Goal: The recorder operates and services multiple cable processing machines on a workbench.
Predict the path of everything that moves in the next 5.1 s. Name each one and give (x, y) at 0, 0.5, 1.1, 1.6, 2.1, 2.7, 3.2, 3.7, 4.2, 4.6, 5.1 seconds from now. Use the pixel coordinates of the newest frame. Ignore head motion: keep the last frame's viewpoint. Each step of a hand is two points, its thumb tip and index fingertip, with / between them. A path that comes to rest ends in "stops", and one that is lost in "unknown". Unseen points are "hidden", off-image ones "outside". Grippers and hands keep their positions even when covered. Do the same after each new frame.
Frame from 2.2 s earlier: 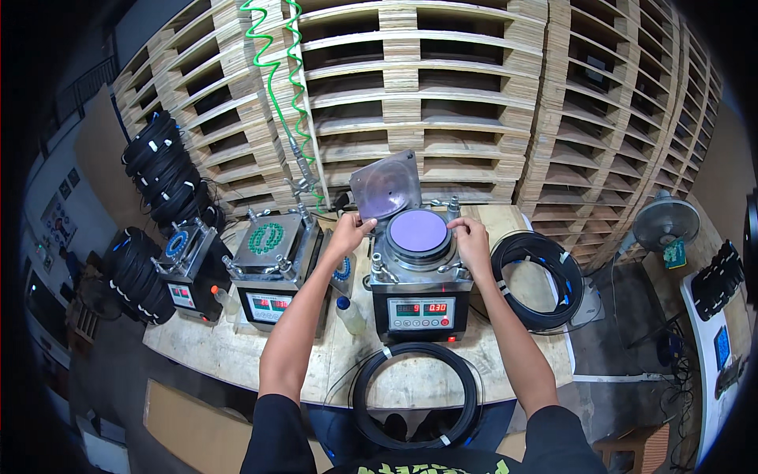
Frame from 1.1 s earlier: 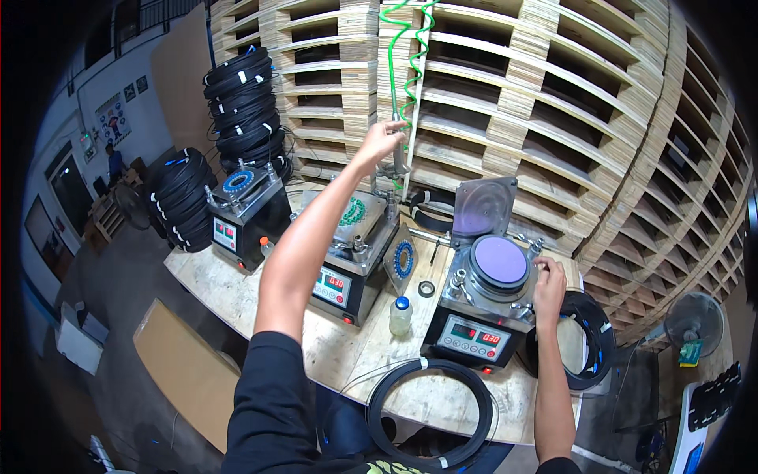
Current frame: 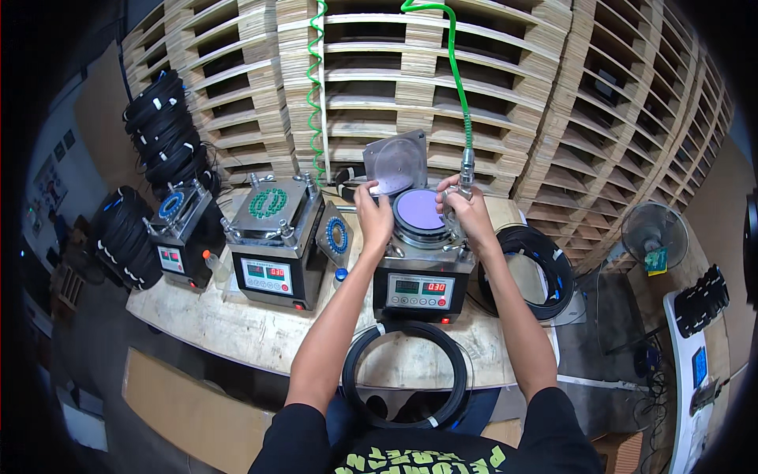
metal air blow gun on green hose: (457, 201) (453, 205) (459, 206) (438, 200) (436, 169) (466, 168) (494, 203) (503, 203) (476, 201) (461, 205) (480, 203)
purple polishing disc: (419, 211) (419, 211) (419, 211) (419, 211) (419, 211) (419, 211) (433, 210) (428, 206) (413, 182) stops
left hand: (379, 194)/(373, 183) (381, 206)/(371, 177) (383, 209)/(372, 175) (380, 207)/(363, 183) (382, 211)/(371, 181) (383, 208)/(376, 178) (409, 231)/(421, 215) (411, 230)/(426, 223) (399, 201)/(403, 177) (399, 205)/(399, 188) (399, 205)/(396, 178)
right hand: (446, 194)/(439, 191) (449, 194)/(446, 191) (453, 196)/(451, 191) (430, 195)/(427, 184) (432, 159)/(433, 150) (465, 156)/(468, 145) (484, 202)/(482, 188) (486, 200)/(487, 189) (464, 201)/(464, 188) (451, 197)/(458, 186) (467, 199)/(471, 188)

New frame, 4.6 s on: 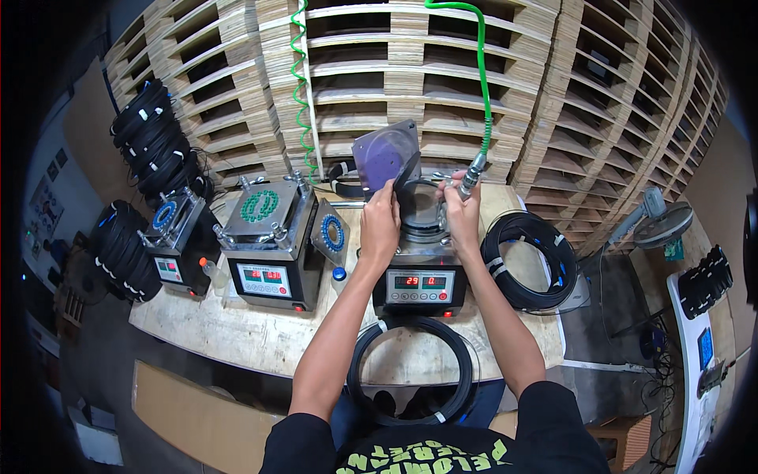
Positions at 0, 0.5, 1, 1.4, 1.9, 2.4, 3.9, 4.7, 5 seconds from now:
metal air blow gun on green hose: (456, 196) (475, 193) (473, 185) (499, 195) (497, 196) (475, 189) (282, 161) (309, 150) (309, 150)
purple polishing disc: (403, 175) (401, 174) (399, 177) (417, 203) stops
clear bottle with blue cap: (339, 281) (339, 281) (339, 281) (339, 281) (339, 281) (339, 281) (339, 281) (333, 202) (440, 184)
left hand: (392, 199)/(391, 181) (392, 199)/(387, 171) (389, 197)/(390, 172) (393, 214)/(413, 197) (407, 221)/(421, 209) (432, 189)/(436, 176) (295, 140)/(291, 128) (349, 207)/(328, 178) (442, 188)/(427, 157)
right hand: (446, 188)/(452, 176) (462, 189)/(466, 177) (461, 172)/(468, 160) (488, 183)/(489, 170) (482, 184)/(484, 172) (456, 197)/(446, 194) (465, 206)/(454, 187) (456, 208)/(449, 189) (429, 215)/(441, 174)

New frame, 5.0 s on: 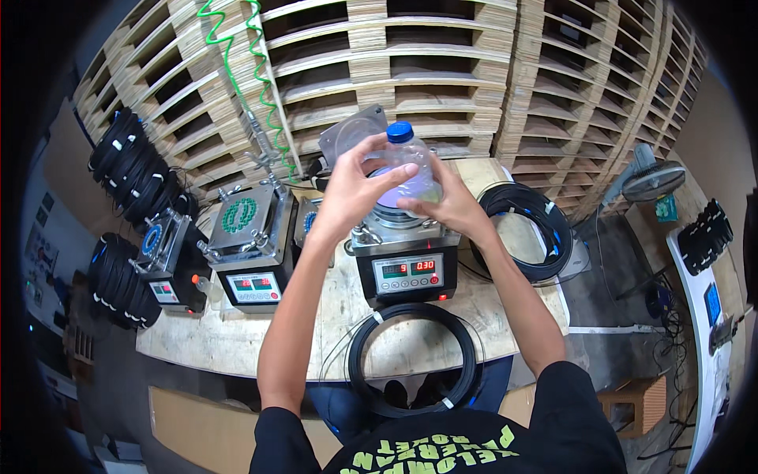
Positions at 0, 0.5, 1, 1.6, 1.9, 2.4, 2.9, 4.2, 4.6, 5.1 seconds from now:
clear bottle with blue cap: (409, 166) (432, 184) (384, 170) (389, 178) (420, 161) (392, 151) (314, 251) (330, 283) stops
square metal fixture plate with green sockets: (353, 136) (353, 136) (353, 136) (353, 136) (353, 136) (353, 136) (353, 136) (360, 146) (391, 166) (406, 157)
left hand: (412, 169)/(395, 140) (353, 177)/(345, 165) (350, 197)/(336, 163) (350, 196)/(334, 162) (347, 196)/(333, 164) (389, 165)/(375, 142) (327, 257)/(307, 245) (350, 177)/(349, 169) (355, 194)/(367, 171) (367, 171)/(360, 154)
right hand: (404, 200)/(413, 155) (442, 197)/(434, 166) (403, 172)/(384, 158) (408, 178)/(395, 165) (431, 171)/(420, 150) (395, 173)/(399, 136) (440, 174)/(429, 159) (430, 179)/(429, 158) (423, 143)/(421, 154) (443, 153)/(444, 144)

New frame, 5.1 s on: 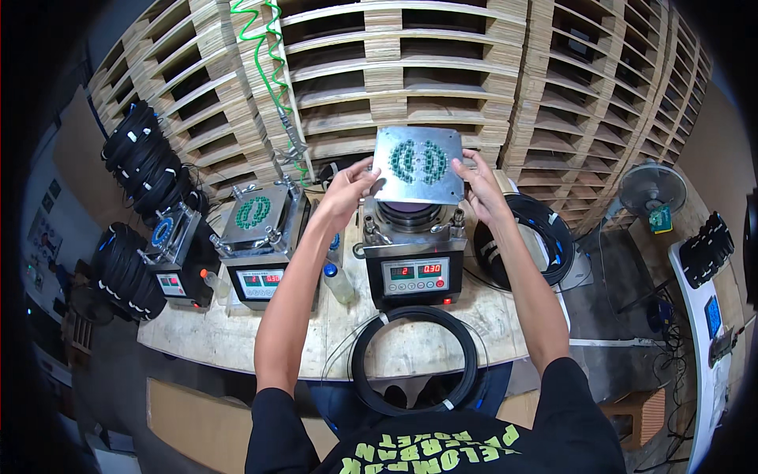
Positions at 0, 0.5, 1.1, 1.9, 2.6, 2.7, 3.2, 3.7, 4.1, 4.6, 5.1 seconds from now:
square metal fixture plate with green sockets: (418, 165) (410, 187) (410, 198) stops
black cable coil with blue connectors: (415, 361) (415, 361) (415, 361) (414, 364) (396, 350) (370, 343) (233, 242) (241, 255) (228, 259) (207, 271) (226, 261)
left hand: (381, 177)/(374, 161) (376, 197)/(372, 186) (378, 211)/(349, 172) (374, 345)/(363, 334) (343, 337)/(331, 324) (315, 332)/(303, 316) (212, 241)/(203, 224) (213, 254)/(215, 237) (206, 304)/(213, 294) (203, 285)/(202, 278) (205, 262)/(208, 249)
right hand: (452, 162)/(454, 154) (440, 185)/(445, 172) (441, 194)/(444, 188) (454, 339)/(461, 326) (446, 330)/(455, 306) (424, 326)/(433, 296) (282, 228)/(291, 196) (325, 242)/(330, 224) (294, 317)/(285, 304) (261, 270)/(269, 269) (267, 269)/(271, 263)

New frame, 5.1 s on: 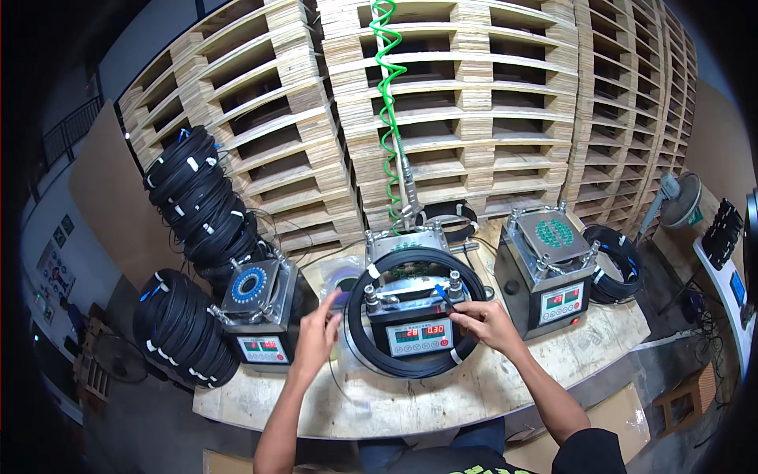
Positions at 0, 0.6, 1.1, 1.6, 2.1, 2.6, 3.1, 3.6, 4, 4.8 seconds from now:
left hand: (345, 319)/(347, 302) (388, 321)/(386, 319) (409, 319)/(404, 313) (434, 263)/(439, 262) (341, 240)/(351, 240) (394, 226)/(391, 227) (389, 237)/(386, 236) (386, 238)/(384, 236) (390, 234)/(385, 233) (395, 235)/(399, 235)
right hand: (455, 315)/(453, 309) (447, 294)/(448, 276) (470, 259)/(450, 257) (438, 276)/(435, 303) (480, 240)/(476, 225) (433, 211)/(434, 203) (421, 233)/(422, 228) (420, 241)/(417, 240) stops

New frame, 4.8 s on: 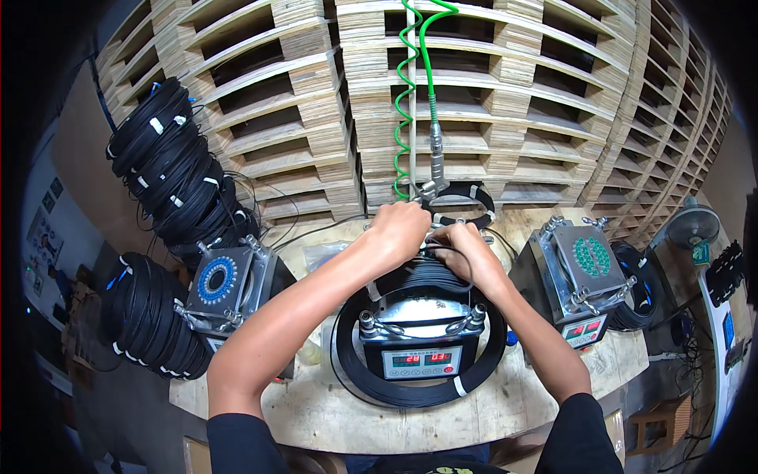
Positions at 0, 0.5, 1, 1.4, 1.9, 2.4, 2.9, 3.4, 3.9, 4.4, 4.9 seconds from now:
left hand: (406, 234)/(410, 233) (420, 238)/(408, 234) (398, 232)/(414, 223) (394, 234)/(426, 231) (398, 234)/(432, 230) (392, 236)/(427, 231) (396, 238)/(431, 231) (378, 186)/(405, 204) (360, 210)/(360, 210) (362, 210)/(370, 223) (357, 207)/(363, 227)
right hand: (436, 249)/(433, 238) (434, 249)/(431, 234) (479, 224)/(468, 218) (426, 229)/(439, 221) (462, 206)/(460, 207) (458, 210)/(456, 208) (452, 207)/(444, 209) (458, 242)/(473, 221) (457, 241)/(468, 227) (458, 242)/(472, 230) (458, 235)/(468, 226)

